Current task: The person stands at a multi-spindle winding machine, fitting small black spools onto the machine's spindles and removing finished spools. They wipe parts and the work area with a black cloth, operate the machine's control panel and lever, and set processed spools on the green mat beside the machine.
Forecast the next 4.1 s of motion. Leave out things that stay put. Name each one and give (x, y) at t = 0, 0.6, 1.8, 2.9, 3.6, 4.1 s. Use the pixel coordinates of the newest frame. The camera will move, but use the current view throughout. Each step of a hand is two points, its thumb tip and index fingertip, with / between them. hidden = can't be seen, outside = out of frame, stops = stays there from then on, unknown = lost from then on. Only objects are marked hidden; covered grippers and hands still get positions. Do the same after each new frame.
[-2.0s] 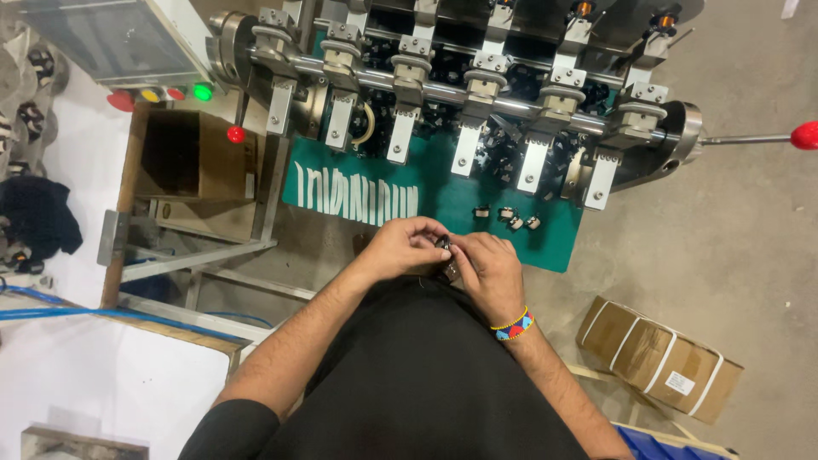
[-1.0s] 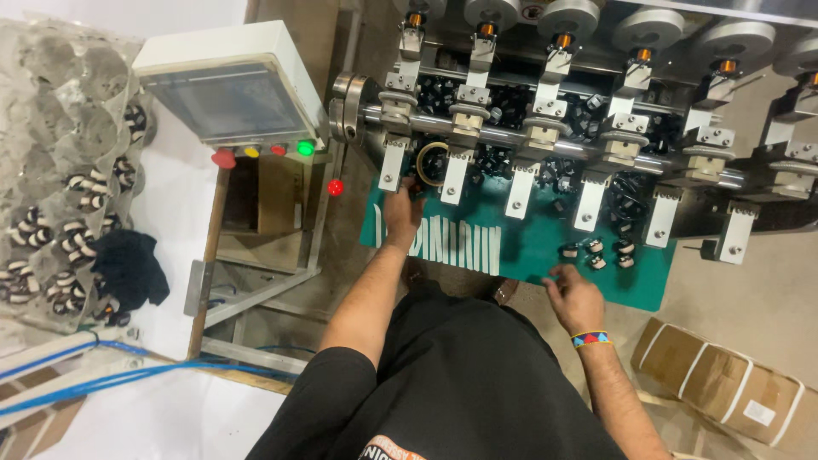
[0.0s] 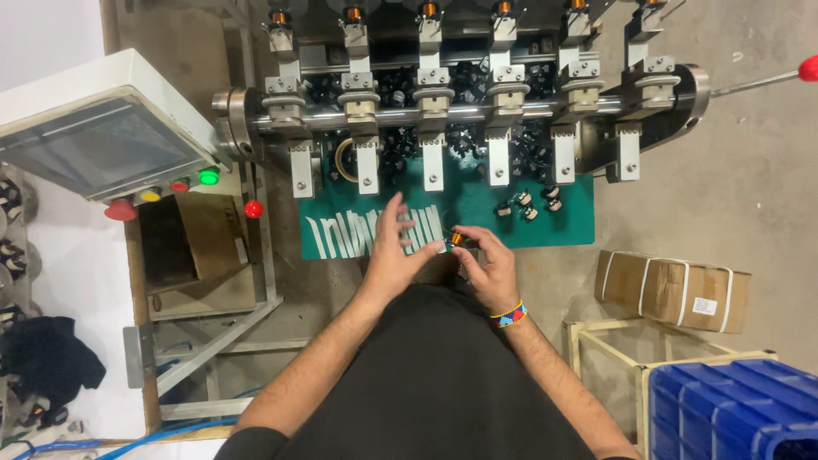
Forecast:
small copper-wound black spool: (455, 239) (502, 234) (434, 271) (435, 257) (464, 219) (401, 247)
left hand: (429, 241)/(407, 205) (488, 235)/(496, 229) (423, 273)/(429, 253) (426, 262)/(432, 241) (462, 230)/(459, 207) (406, 257)/(394, 238)
right hand: (457, 249)/(459, 229) (503, 245)/(514, 220) (451, 227)/(450, 232) (448, 245)/(446, 254) (463, 264)/(465, 269) (431, 207)/(430, 196)

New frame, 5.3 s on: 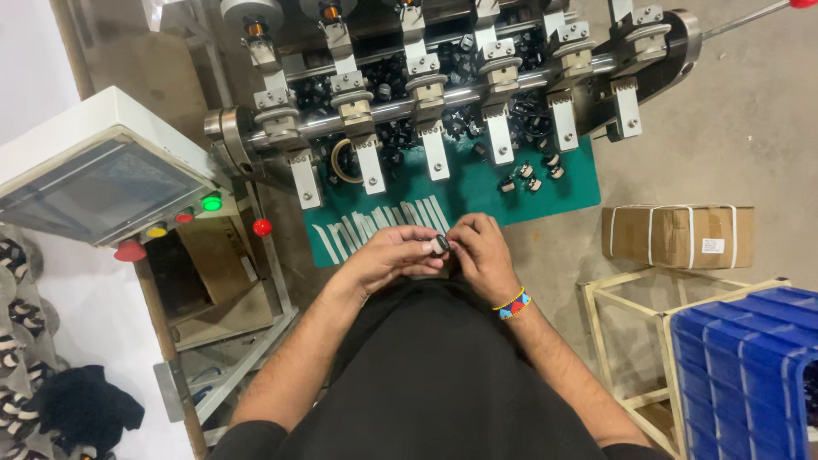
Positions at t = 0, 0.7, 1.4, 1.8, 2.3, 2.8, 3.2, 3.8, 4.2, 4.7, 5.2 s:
small copper-wound black spool: (440, 244) (455, 238) (535, 220) (548, 182) stops
bunch of empty black spools: hidden hidden hidden hidden hidden hidden hidden (398, 216) (381, 234) (411, 218) (483, 207)
empty black spool: hidden hidden hidden hidden hidden hidden hidden hidden hidden (462, 192) (576, 169)
left hand: (424, 240)/(436, 234) (461, 251)/(462, 215) (516, 209)/(492, 208) (440, 154)/(373, 147) (449, 145)/(412, 123) (434, 155)/(429, 145) (423, 144)/(427, 151) (398, 191)/(412, 182) (372, 211)/(390, 197) (405, 187)/(423, 186) (489, 179)/(496, 180)
right hand: (453, 245)/(452, 239) (466, 232)/(467, 230) (538, 222)/(537, 209) (546, 216)/(551, 200) (547, 275)/(545, 274) (530, 280)/(528, 279) (511, 267)/(509, 263) (431, 183)/(437, 165) (388, 183)/(386, 158) (450, 195)/(449, 190) (566, 175)/(556, 172)

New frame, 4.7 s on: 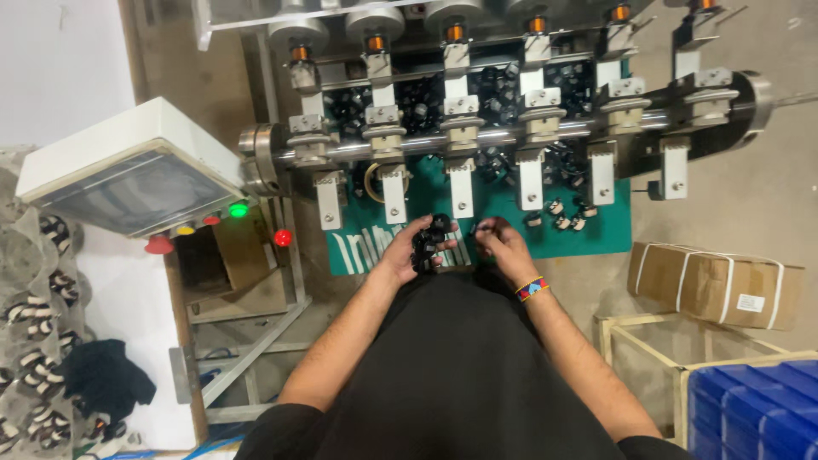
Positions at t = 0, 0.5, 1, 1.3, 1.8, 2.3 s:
bunch of empty black spools: (431, 244) (505, 243) (538, 266) (563, 260) (528, 268) (516, 256)
empty black spool: (484, 230) (609, 223) (655, 204) (665, 204) stops
empty black spool: hidden hidden hidden (580, 236) (569, 211) (576, 204)
left hand: (428, 213)/(447, 214) (515, 216)/(523, 217) (542, 238)/(552, 235) (569, 228)/(577, 237) (537, 248)/(538, 237) (525, 227)/(521, 236)
right hand: (473, 227)/(473, 220) (597, 224)/(588, 218) (635, 205)/(623, 201) (601, 237)/(593, 220) (577, 215)/(565, 207) (583, 204)/(563, 205)

